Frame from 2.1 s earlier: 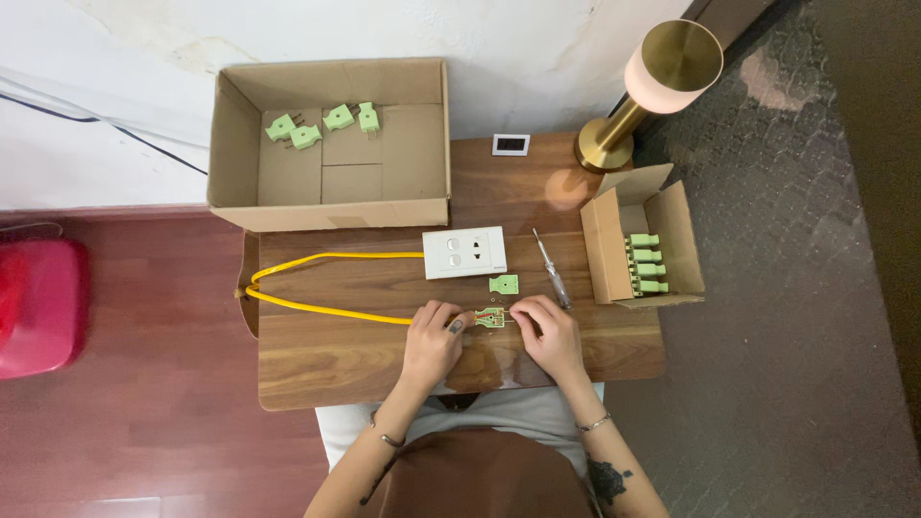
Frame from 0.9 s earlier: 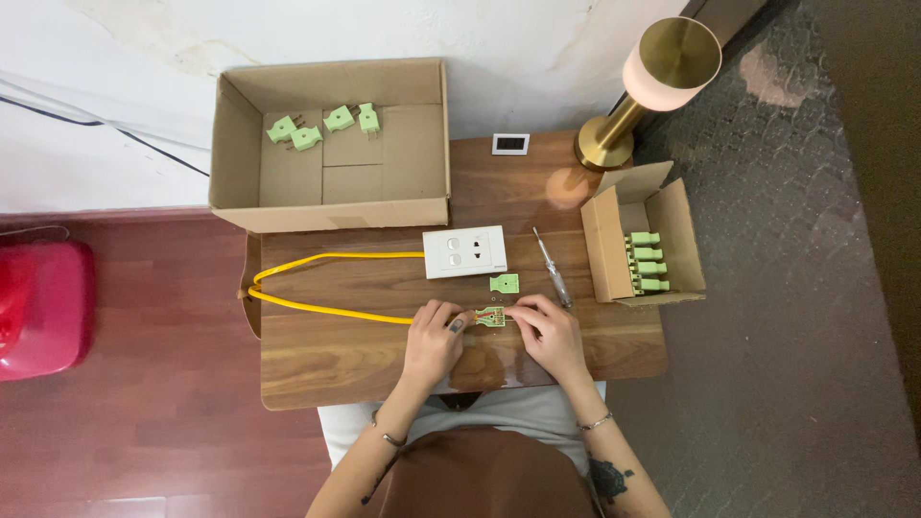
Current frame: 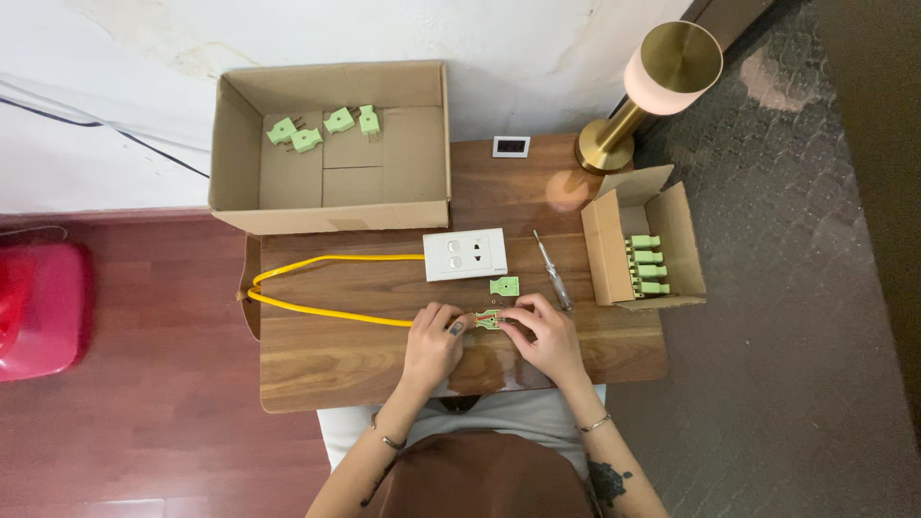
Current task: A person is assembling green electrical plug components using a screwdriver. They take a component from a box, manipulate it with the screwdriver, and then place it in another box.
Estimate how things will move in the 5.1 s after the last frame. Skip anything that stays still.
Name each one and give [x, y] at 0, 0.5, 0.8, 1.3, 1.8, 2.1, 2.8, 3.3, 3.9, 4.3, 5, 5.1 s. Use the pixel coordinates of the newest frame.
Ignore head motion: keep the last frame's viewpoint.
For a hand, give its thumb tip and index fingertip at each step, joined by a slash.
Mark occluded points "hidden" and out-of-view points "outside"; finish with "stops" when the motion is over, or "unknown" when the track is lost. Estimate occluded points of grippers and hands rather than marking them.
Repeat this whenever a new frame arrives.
green plug cover: [505, 286] [505, 286] [503, 286] [519, 289] [519, 289] [519, 292] [510, 307] [491, 319] stops
right hand: [501, 324]/[501, 316] [516, 303]/[509, 292] [512, 299]/[507, 285] [528, 297]/[525, 282] [529, 297]/[526, 281] [519, 303]/[527, 282] [513, 316]/[511, 295] [491, 331]/[491, 308] stops

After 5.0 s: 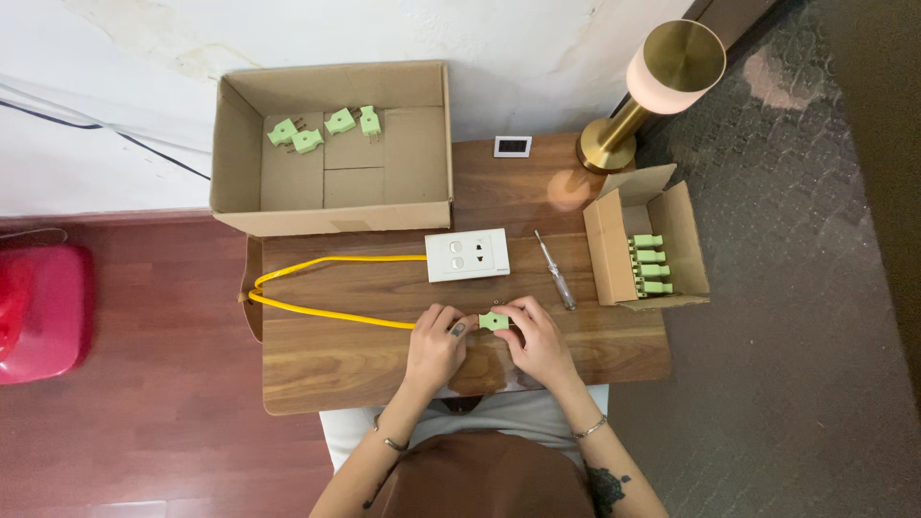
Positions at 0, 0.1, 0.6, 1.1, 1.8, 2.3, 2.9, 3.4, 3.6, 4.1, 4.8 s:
left hand: [466, 321]/[473, 324] [467, 322]/[473, 325] [489, 332]/[476, 321] [498, 332]/[491, 322] [497, 331]/[493, 324] [494, 326]/[495, 326] [496, 321]/[497, 319] [493, 301]/[491, 306] [493, 300]/[486, 308] [487, 303]/[482, 301] [481, 307]/[477, 303]
right hand: [493, 331]/[492, 311] [493, 331]/[492, 312] [495, 335]/[493, 317] [500, 335]/[498, 316] [514, 328]/[517, 331] [510, 328]/[511, 322] [506, 327]/[506, 312] stops

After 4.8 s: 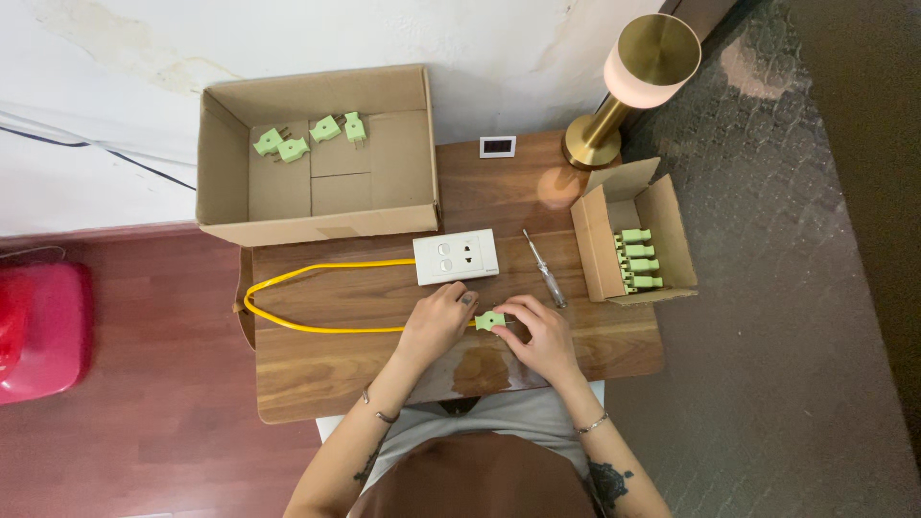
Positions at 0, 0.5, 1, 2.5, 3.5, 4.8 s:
green plug base with metal prongs: [491, 321] [490, 321] [493, 320] [496, 320] [493, 324] [483, 297]
green plug cover: [491, 319] [490, 319] [493, 318] [496, 319] [493, 322] [483, 296]
left hand: [470, 308]/[467, 304] [472, 307]/[466, 308] [482, 322]/[476, 315] [482, 335]/[480, 329] [478, 335]/[482, 330] [476, 309]/[480, 299]

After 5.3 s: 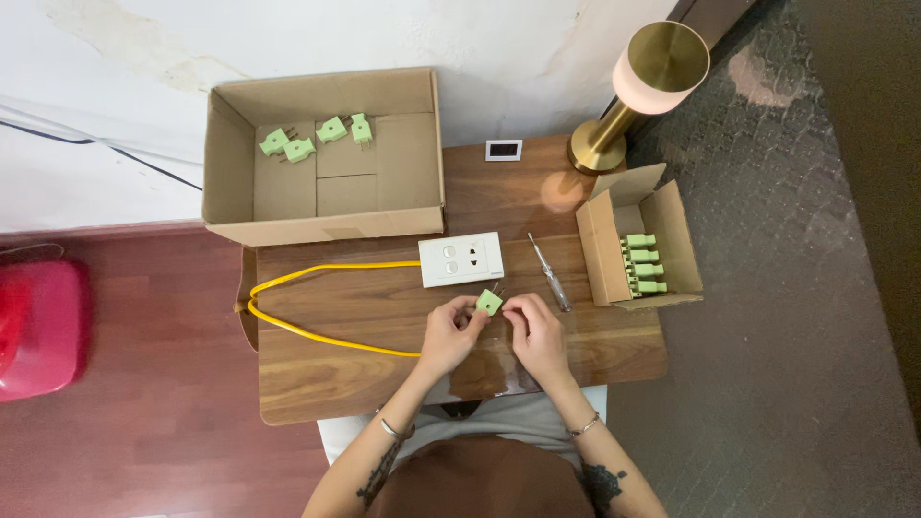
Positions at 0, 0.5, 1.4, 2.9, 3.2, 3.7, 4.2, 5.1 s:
clear-handled screwdriver: [548, 272] [548, 272] [548, 272] [540, 309] [535, 326] [527, 328] [521, 325] [522, 319]
right hand: [507, 309]/[504, 311] [494, 310]/[493, 311] [493, 310]/[492, 309] [551, 329]/[556, 320] [546, 338]/[545, 330] [539, 340]/[535, 334] [531, 336]/[524, 330] [519, 329]/[529, 318]

